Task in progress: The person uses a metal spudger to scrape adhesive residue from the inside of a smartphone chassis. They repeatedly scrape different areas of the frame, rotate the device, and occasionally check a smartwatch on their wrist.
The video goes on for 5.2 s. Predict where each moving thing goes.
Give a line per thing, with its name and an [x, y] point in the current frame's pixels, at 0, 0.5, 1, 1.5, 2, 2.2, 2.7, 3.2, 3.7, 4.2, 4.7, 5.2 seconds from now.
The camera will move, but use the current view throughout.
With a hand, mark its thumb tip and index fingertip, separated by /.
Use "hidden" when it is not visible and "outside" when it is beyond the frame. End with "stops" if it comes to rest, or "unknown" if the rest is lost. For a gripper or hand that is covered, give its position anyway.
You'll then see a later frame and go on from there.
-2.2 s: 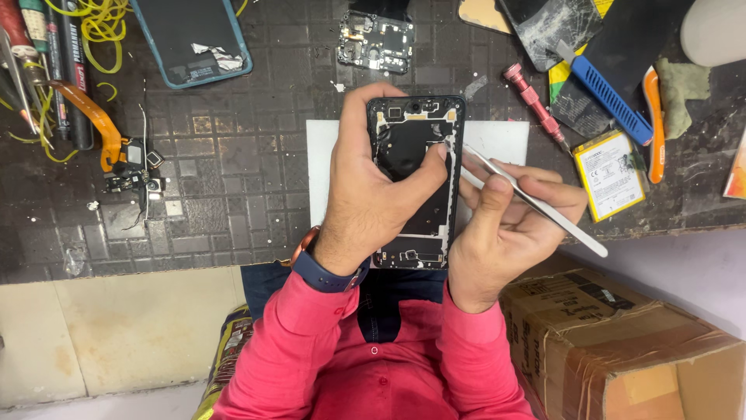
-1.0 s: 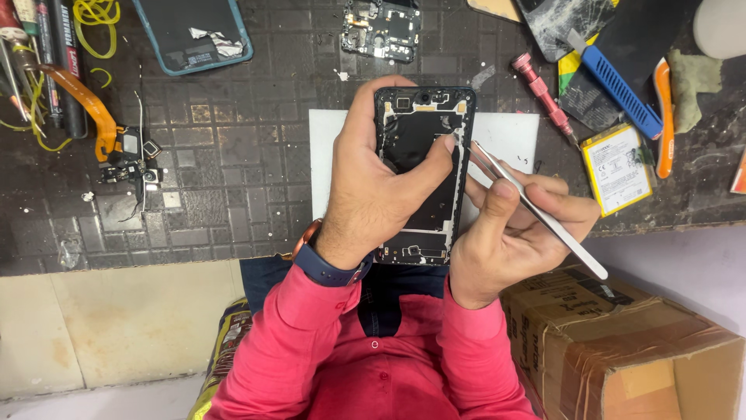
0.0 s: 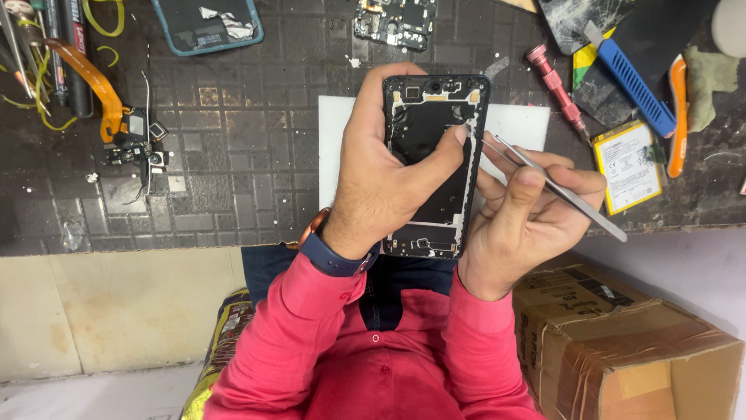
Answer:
metal tweezers (spudger): [556, 189] [552, 184] [551, 192] [547, 195] [550, 188] [557, 188] [557, 183] [559, 185] [561, 185] [564, 169] [562, 157] [540, 154]
left hand: [460, 133]/[427, 85] [457, 133]/[426, 86] [455, 133]/[420, 84] [453, 133]/[422, 90] [453, 138]/[424, 92] [453, 138]/[424, 92] [455, 139]/[425, 93] [456, 140]/[425, 96] [458, 140]/[426, 97] [459, 140]/[430, 97] [472, 145]/[429, 97] [472, 140]/[429, 95]
right hand: [532, 171]/[555, 172] [523, 160]/[547, 176] [525, 171]/[549, 182] [514, 168]/[549, 181] [519, 170]/[544, 173] [528, 172]/[536, 165] [530, 169]/[534, 164] [532, 168]/[535, 165] [527, 167]/[535, 165] [525, 156]/[533, 158] [513, 143]/[586, 126] [494, 146]/[497, 149]

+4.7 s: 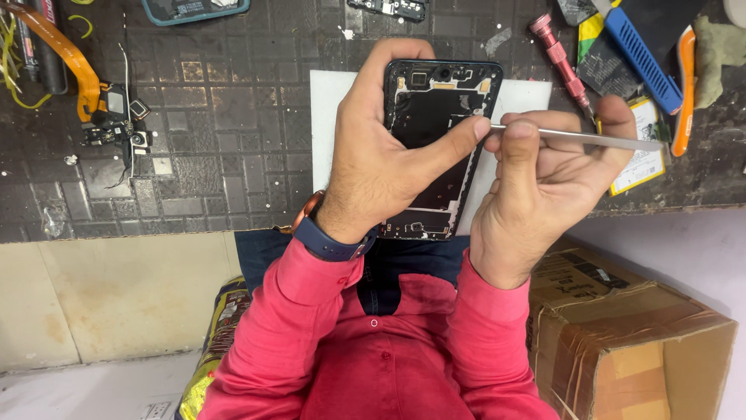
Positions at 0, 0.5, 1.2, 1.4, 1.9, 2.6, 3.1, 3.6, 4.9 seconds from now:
metal tweezers (spudger): [576, 138] [552, 134] [520, 129] [513, 125] [500, 123] [504, 121] [511, 125] [499, 123] [484, 102]
left hand: [481, 124]/[435, 71] [481, 118]/[435, 67] [477, 131]/[439, 71] [475, 131]/[441, 71] [475, 132]/[439, 71] [477, 130]/[441, 71] [475, 130]/[440, 71] [470, 128]/[436, 67] [457, 131]/[435, 62]
right hand: [524, 123]/[601, 104] [503, 126]/[508, 128] [530, 124]/[533, 122] [525, 124]/[526, 119] [516, 125]/[512, 119] [533, 123]/[521, 125] [541, 132]/[526, 122] [521, 130]/[519, 126] [493, 120]/[508, 96]

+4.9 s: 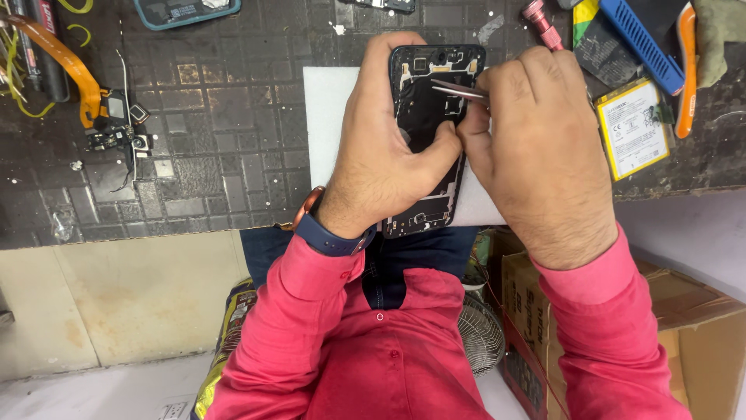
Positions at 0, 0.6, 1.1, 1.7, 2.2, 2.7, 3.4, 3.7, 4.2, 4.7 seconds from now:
black smartphone chassis: [431, 140] [428, 148] [430, 162] [421, 165] [421, 168] [427, 167] [421, 146] [425, 147] [427, 153] [429, 159]
metal tweezers (spudger): [469, 92] [498, 109] [511, 101] [491, 95] [495, 96] [529, 102] [530, 129] [520, 124] [519, 88] [507, 88]
left hand: [445, 123]/[418, 56] [445, 131]/[424, 58] [449, 134]/[422, 53] [438, 130]/[412, 51] [442, 131]/[417, 54] [449, 138]/[423, 57] [446, 118]/[421, 51] [445, 118]/[423, 49] [446, 123]/[418, 45] [446, 127]/[417, 49]
right hand: [479, 110]/[490, 85] [487, 113]/[501, 95] [490, 113]/[507, 99] [477, 106]/[499, 103] [480, 110]/[502, 99] [509, 90]/[517, 98] [500, 109]/[506, 101] [480, 107]/[497, 101] [485, 102]/[502, 99] [480, 105]/[499, 107]

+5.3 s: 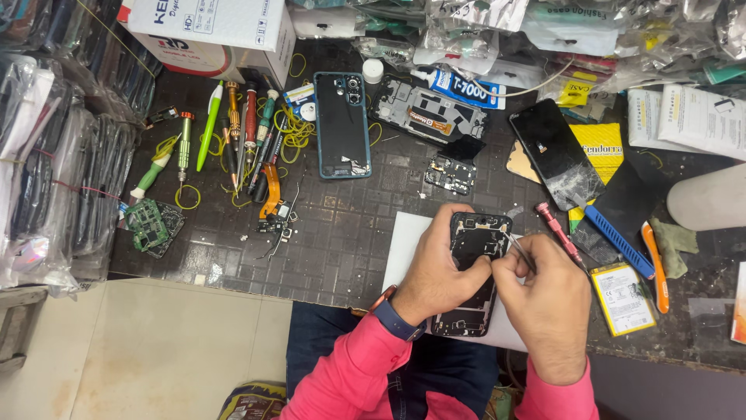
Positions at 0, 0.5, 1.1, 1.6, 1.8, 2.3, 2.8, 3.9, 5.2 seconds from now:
black smartphone chassis: [472, 274] [472, 272] [495, 248] [462, 230] [465, 229] [464, 231] [465, 228] [472, 265] [457, 224]
metal tweezers (spudger): [525, 255] [544, 264] [538, 258] [514, 331] [476, 320] [499, 324] hidden [537, 317] hidden
left hand: [485, 255]/[474, 215] [487, 255]/[476, 215] [488, 261]/[504, 227] [463, 240]/[494, 218] [464, 236]/[496, 218] [462, 235]/[494, 219] [461, 234]/[493, 218] [503, 237]/[512, 215] [441, 233]/[484, 213]
right hand: [506, 257]/[520, 258] [515, 254]/[523, 254] [522, 267]/[507, 257] [494, 313]/[506, 299] [461, 313]/[474, 295] [475, 309]/[485, 301] [480, 314]/[475, 297] [536, 326]/[547, 327] [522, 258]/[524, 251]

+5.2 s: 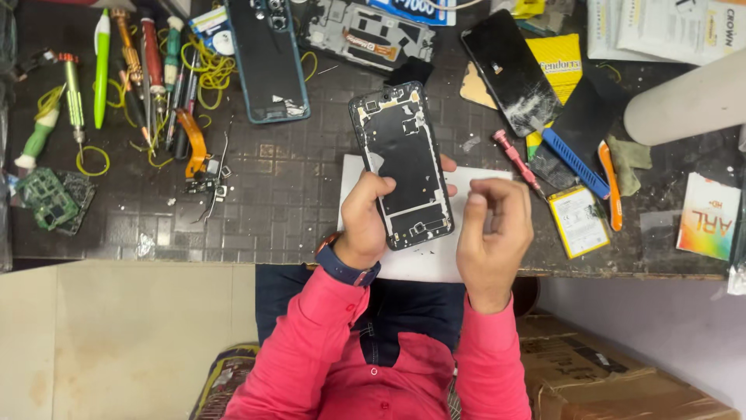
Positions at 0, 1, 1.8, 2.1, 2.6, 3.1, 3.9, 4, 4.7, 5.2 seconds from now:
black smartphone chassis: [403, 165] [391, 156] [396, 156] [404, 203] [393, 200] [393, 202] [397, 210] stops
metal tweezers (spudger): hidden [500, 208] [512, 213] [524, 201] [515, 181] [525, 167] [457, 171] [469, 164] [467, 165] [457, 165]
left hand: [385, 179]/[433, 147] [342, 156]/[423, 148] [428, 194]/[413, 122] [450, 233]/[414, 164] [437, 231]/[405, 170] [435, 232]/[405, 172] [440, 239]/[413, 179] [440, 235]/[409, 174] [438, 240]/[405, 178] [435, 240]/[403, 179]
right hand: [478, 193]/[480, 185] [520, 233]/[516, 231] [478, 204]/[469, 198] [488, 199]/[485, 187] [476, 190]/[478, 183] [491, 182]/[487, 179] [454, 184]/[462, 184] [470, 176]/[473, 171] [458, 175]/[463, 178] [454, 179]/[459, 180]

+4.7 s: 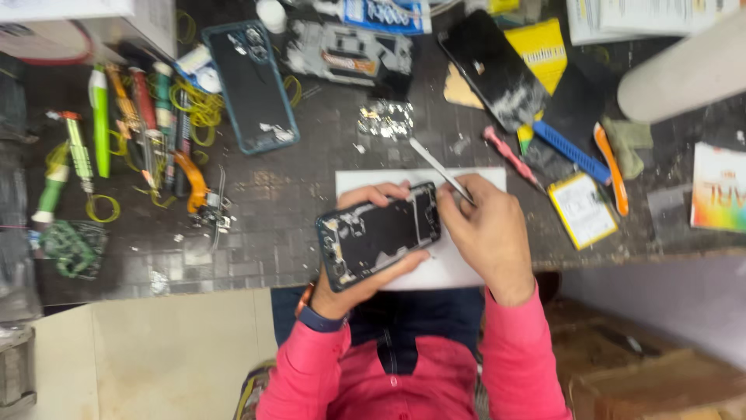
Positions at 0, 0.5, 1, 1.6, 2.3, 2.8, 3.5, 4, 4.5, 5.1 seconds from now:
metal tweezers (spudger): [452, 181] [444, 181] [468, 179] [463, 180] [444, 187] [493, 174] [538, 174] [499, 246] [482, 259] [477, 262]
left hand: [426, 261]/[387, 203] [423, 261]/[384, 204] [422, 255]/[375, 197] [424, 263]/[379, 201] [426, 273]/[388, 210] [424, 265]/[381, 200] [433, 246]/[387, 188] [426, 244]/[388, 190] stops
right hand: [443, 192]/[451, 194] [442, 196]/[448, 196] [469, 202]/[457, 206] [454, 193]/[456, 188] [441, 194]/[448, 188] [489, 190]/[481, 196] [506, 191]/[499, 191] [460, 228]/[478, 224] [451, 234]/[468, 231] [448, 235]/[464, 234]

